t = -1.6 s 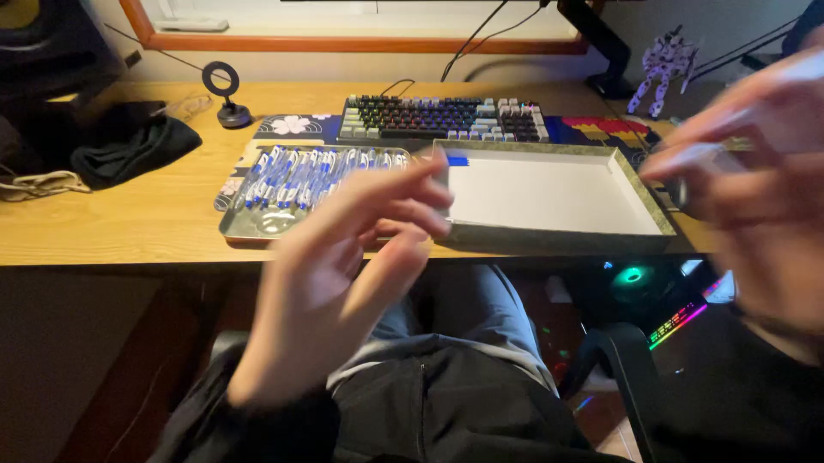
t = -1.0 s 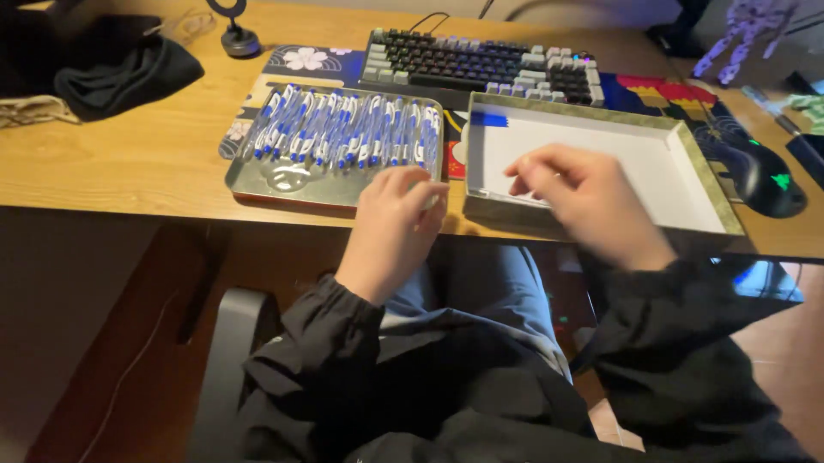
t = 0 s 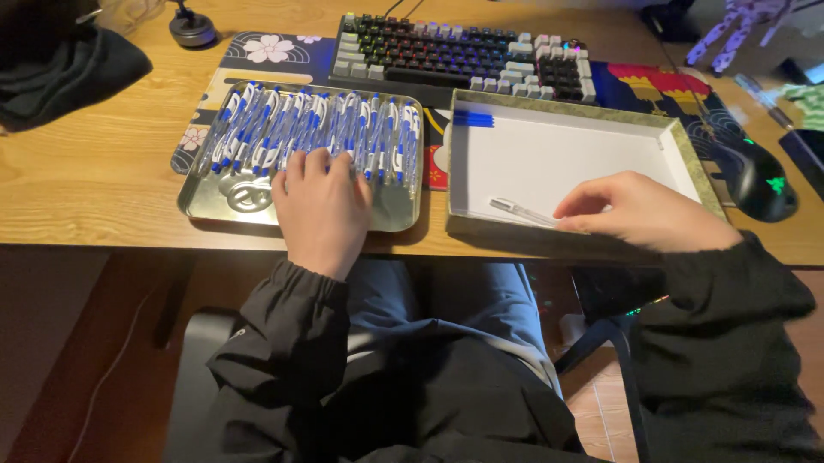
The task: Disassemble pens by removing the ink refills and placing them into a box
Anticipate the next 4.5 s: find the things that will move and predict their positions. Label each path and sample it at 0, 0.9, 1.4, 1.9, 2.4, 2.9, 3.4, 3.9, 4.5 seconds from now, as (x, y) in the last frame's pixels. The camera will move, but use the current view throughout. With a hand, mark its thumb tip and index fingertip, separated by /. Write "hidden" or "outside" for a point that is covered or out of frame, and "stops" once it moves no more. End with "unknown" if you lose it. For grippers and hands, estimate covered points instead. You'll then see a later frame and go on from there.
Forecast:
thin blue ink refill: hidden hidden hidden hidden hidden hidden (647, 237) (628, 230) (652, 129)
clear pen with white clip: hidden hidden hidden (336, 135) (332, 143) (319, 137) (334, 141) (354, 148) (479, 168)
left hand: (358, 180)/(346, 172) (341, 164)/(342, 159) (340, 157)/(340, 154) (324, 165)/(326, 154) (310, 164)/(311, 154) (293, 157)/(296, 143) (304, 162)/(303, 150) (321, 171)/(321, 158) (418, 205)/(423, 192)
right hand: (562, 225)/(557, 225) (769, 85)/(731, 79) unknown

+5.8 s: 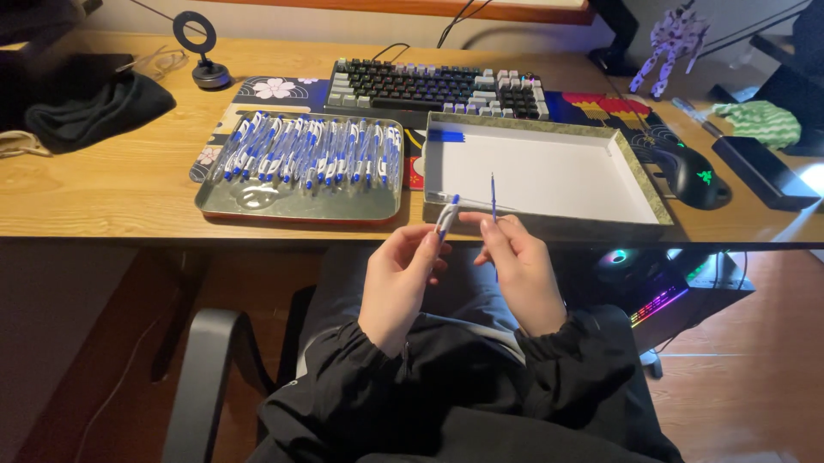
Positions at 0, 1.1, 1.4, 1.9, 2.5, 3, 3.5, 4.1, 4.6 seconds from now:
thin blue ink refill: (494, 216) (482, 249) (480, 262) (501, 233) (496, 244) (537, 240) (585, 241) hidden hidden
clear pen with white clip: (444, 223) (437, 257) (432, 250) (441, 253) (443, 244) (455, 258) (483, 297) (473, 286) (467, 286)
blue pen plunger: (455, 199) (404, 202) (393, 204) (422, 205) (452, 225) (474, 241) (512, 236) (463, 151) (439, 155)
left hand: (434, 236)/(439, 229) (422, 227)/(424, 225) (421, 226)/(417, 220) (443, 241)/(442, 232) (453, 256)/(444, 245) (460, 271)/(450, 260) (480, 304)/(481, 297) (472, 300)/(471, 295) (463, 299)/(464, 297)
right hand: (484, 220)/(462, 218) (459, 240)/(440, 231) (448, 246)/(432, 240) (477, 227)/(459, 229) (461, 238)/(456, 227) (482, 227)/(483, 223) (522, 213)/(516, 214) (478, 152)/(474, 146) (452, 156)/(456, 154)

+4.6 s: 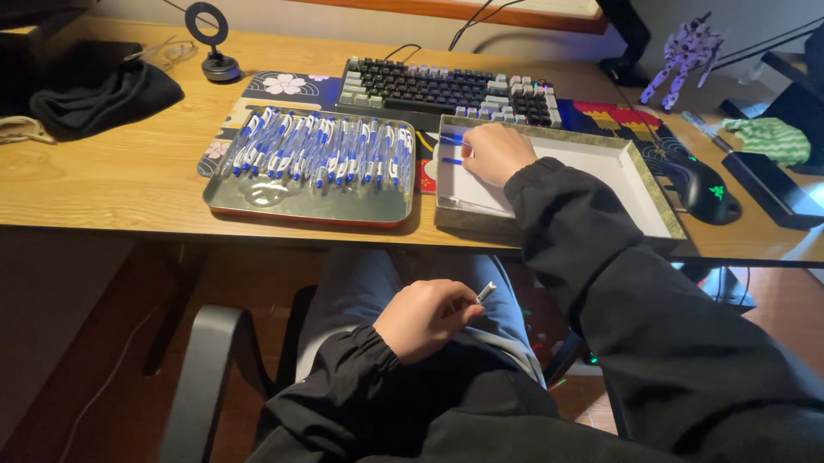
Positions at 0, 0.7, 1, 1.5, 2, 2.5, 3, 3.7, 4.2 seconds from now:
thin blue ink refill: hidden (444, 141) (453, 139) (516, 202) (574, 210) (503, 210) (648, 60) (486, 176) (485, 171)
clear pen with white clip: (482, 296) (486, 300) (483, 295) (454, 263) (482, 228) (476, 208) (595, 84) (491, 208) (493, 200)
blue pen plunger: (453, 161) (460, 158) (463, 157) (470, 155) stops
thin blue ink refill: hidden hidden hidden hidden hidden (474, 220) (475, 220) (456, 207) (451, 202)
left hand: (477, 310)/(477, 307) (480, 313)/(480, 310) (480, 313)/(478, 303) (448, 248)/(440, 223) (443, 241)/(448, 238) (474, 269)/(486, 271) (470, 270)/(484, 272) (458, 260)/(471, 259) (453, 256)/(465, 256)
right hand: (467, 162)/(471, 160) (458, 150)/(457, 160) (463, 147)/(455, 156) (486, 214)/(468, 210) (526, 212)/(524, 205) (461, 206)/(454, 202) (613, 42)/(573, 73) (464, 210)/(473, 199) (461, 196)/(462, 195)

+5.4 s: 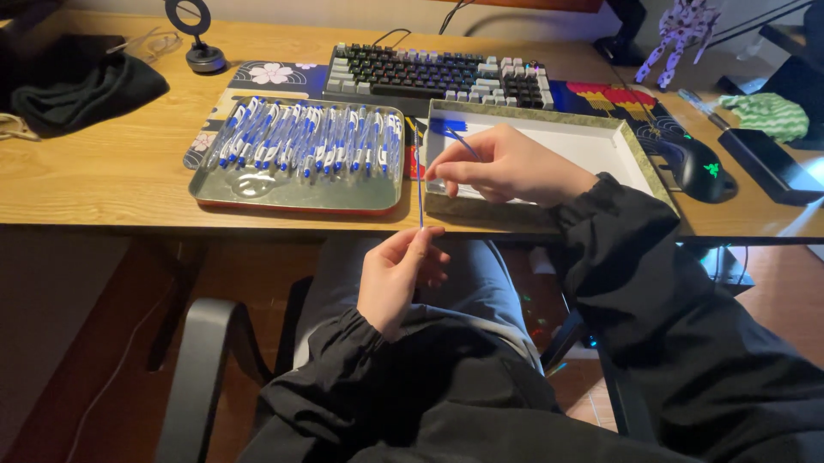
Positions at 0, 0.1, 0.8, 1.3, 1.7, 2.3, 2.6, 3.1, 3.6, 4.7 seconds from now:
thin blue ink refill: (469, 148) (468, 148) (462, 146) (578, 74) (601, 112) (589, 124) (633, 87) hidden hidden (609, 194)
thin blue ink refill: (420, 180) (421, 180) (432, 190) (440, 191) (443, 190) (444, 192) (445, 193) (440, 193) (535, 167) hidden
small metal pen spring: (417, 144) (418, 144) (434, 152) hidden hidden hidden hidden hidden hidden (604, 143)
left hand: (427, 232)/(441, 231) (427, 233)/(441, 233) (436, 238)/(448, 236) (440, 241)/(454, 247) (442, 243)/(455, 248) (443, 248)/(455, 248) (445, 249)/(458, 248) (444, 246)/(458, 245) (449, 252)/(461, 249) (440, 248)/(453, 251)
right hand: (440, 170)/(432, 179) (437, 168)/(435, 180) (428, 150)/(429, 164) (547, 95)/(556, 112) (603, 132)/(618, 127) (593, 138)/(592, 141) (634, 111)/(627, 110) (493, 180)/(470, 170) (537, 181)/(529, 172) (580, 205)/(632, 217)

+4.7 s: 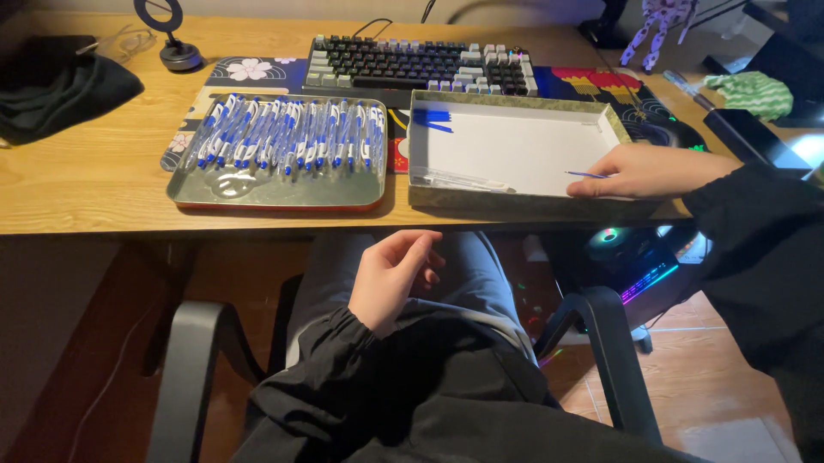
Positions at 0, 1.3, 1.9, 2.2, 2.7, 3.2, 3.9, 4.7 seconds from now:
thin blue ink refill: (597, 176) (545, 197) (499, 215) (474, 215) (484, 197) (490, 220) (477, 229) (521, 204)
clear pen with white clip: hidden (287, 132) (414, 236) (416, 221) (429, 211) (430, 226) (428, 221) (446, 247)
blue pen plunger: hidden hidden hidden (363, 185) (377, 186) (384, 184) (381, 183) (430, 193)
left hand: (428, 237)/(442, 240) (294, 164)/(296, 165) (370, 184)/(363, 160) (375, 187)/(368, 169) (417, 204)/(422, 196) (422, 210)/(424, 203) (418, 206)/(422, 202) (452, 233)/(449, 227)
right hand: (568, 188)/(621, 198) (539, 178)/(507, 192) (487, 202)/(461, 217) (456, 218)/(441, 243) (472, 203)/(454, 224) (462, 208)/(442, 215) (453, 219)/(437, 215) (508, 192)/(470, 213)

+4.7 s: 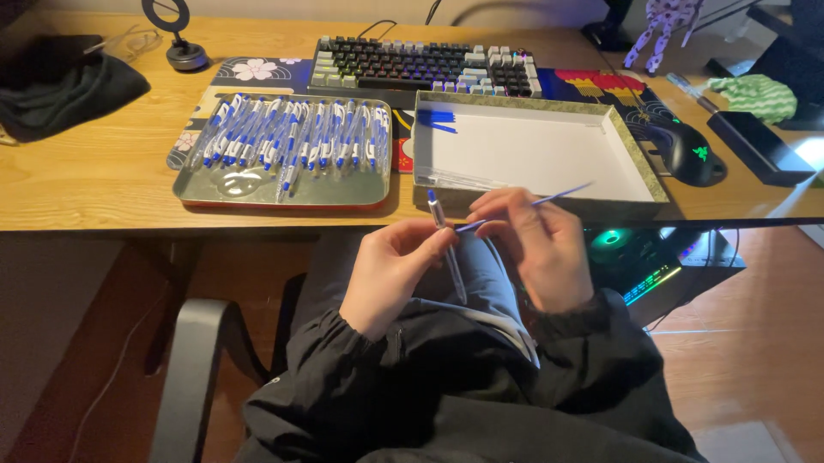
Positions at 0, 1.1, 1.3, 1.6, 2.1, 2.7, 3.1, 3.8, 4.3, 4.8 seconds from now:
thin blue ink refill: (523, 207) (555, 150) (494, 138) (440, 127) (420, 118) (426, 111) (430, 103) (447, 96) (449, 175) (474, 98)
clear pen with white clip: (448, 250) (468, 256) (466, 254) (449, 264) (448, 266) (459, 271) (469, 263) (439, 254) (372, 187) (401, 168)
blue pen plunger: (433, 195) (486, 177) (475, 152) (448, 136) (428, 118) (433, 113) (436, 110) (436, 120) (436, 120) hidden
left hand: (454, 235)/(452, 229) (465, 265)/(468, 259) (465, 263)/(465, 258) (456, 259)/(455, 253) (456, 261)/(455, 255) (467, 271)/(468, 265) (472, 274)/(473, 271) (443, 243)/(445, 225) (350, 184)/(341, 167) (382, 204)/(393, 198)
right hand: (510, 194)/(473, 215) (493, 143)/(490, 142) (467, 128)/(465, 132) (451, 144)/(451, 144) (436, 125)/(438, 131) (440, 127)/(443, 128) (439, 122)/(443, 118) (445, 104)/(450, 112) (426, 198)/(414, 191) (427, 140)/(422, 133)

